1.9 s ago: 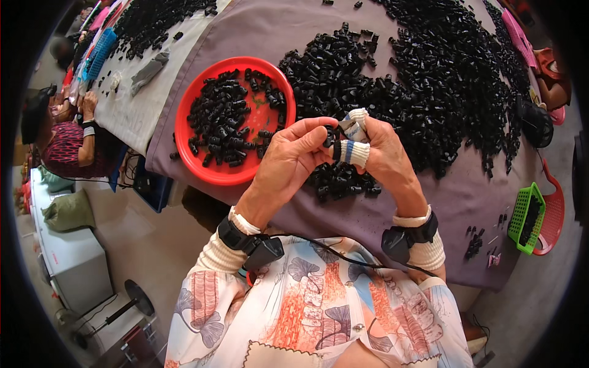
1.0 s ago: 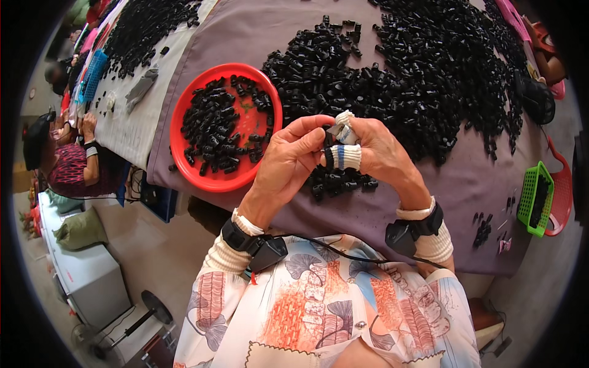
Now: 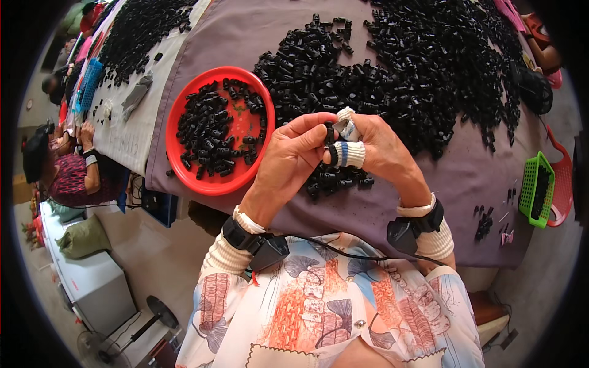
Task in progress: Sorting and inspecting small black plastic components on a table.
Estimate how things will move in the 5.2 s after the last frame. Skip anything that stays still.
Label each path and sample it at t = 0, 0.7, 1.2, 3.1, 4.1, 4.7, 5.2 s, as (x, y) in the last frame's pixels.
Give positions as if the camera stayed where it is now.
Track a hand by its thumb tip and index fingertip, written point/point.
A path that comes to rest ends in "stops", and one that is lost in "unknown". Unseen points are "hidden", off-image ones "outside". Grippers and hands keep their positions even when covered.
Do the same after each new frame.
small metal trimming blade: (343, 129) (340, 135) (340, 137) (364, 122) (335, 116) (332, 119) (336, 124)
small black plastic component: hidden hidden hidden hidden (313, 124) (317, 125) (324, 129)
left hand: (318, 124)/(331, 115) (319, 128)/(331, 120) (319, 130)/(331, 123) (314, 123)/(314, 115) (304, 124)/(312, 106) (306, 122)/(317, 105) (313, 121)/(325, 109)
right hand: (325, 157)/(338, 146) (323, 162)/(338, 147) (322, 161)/(335, 147) (350, 135)/(352, 133) (317, 143)/(327, 128) (314, 150)/(332, 135) (317, 154)/(329, 137)

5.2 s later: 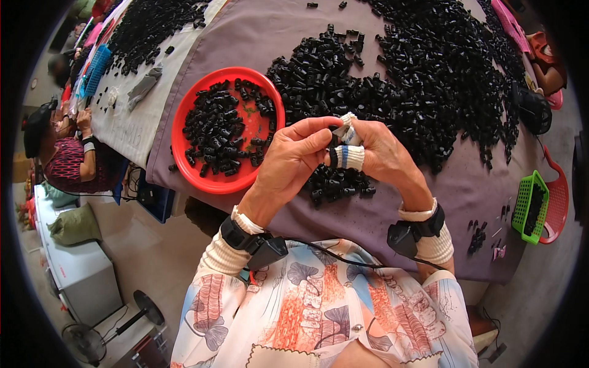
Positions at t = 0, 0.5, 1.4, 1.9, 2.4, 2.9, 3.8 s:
red plastic bowl of black components: (227, 130) (227, 130) (227, 130) (227, 130) (229, 130) (217, 122) (213, 117)
small metal trimming blade: (345, 133) (352, 142) (353, 142) (360, 139) (371, 137) (403, 138) (429, 123)
small black plastic component: (333, 138) (346, 140) (343, 146) hidden hidden hidden hidden
heap of black plastic components: (326, 105) (326, 105) (326, 105) (326, 105) (326, 105) (326, 105) (366, 123)
left hand: (324, 129)/(336, 119) (335, 136)/(347, 128) (334, 135)/(347, 126) (255, 119)/(252, 108) (288, 136)/(280, 123) (271, 121)/(261, 105) (379, 104)/(364, 81)
right hand: (326, 161)/(337, 145) (334, 163)/(346, 154) (335, 165)/(350, 155) (344, 155)/(355, 155) (356, 146)/(366, 152) (394, 145)/(391, 147) (423, 127)/(422, 123)

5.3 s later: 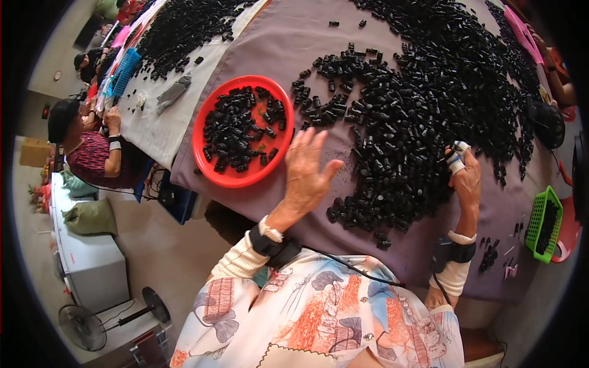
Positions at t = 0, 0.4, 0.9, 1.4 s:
left hand: (342, 163)/(323, 132) (320, 136)/(296, 106) (371, 118)/(352, 83) (382, 87)/(368, 67)

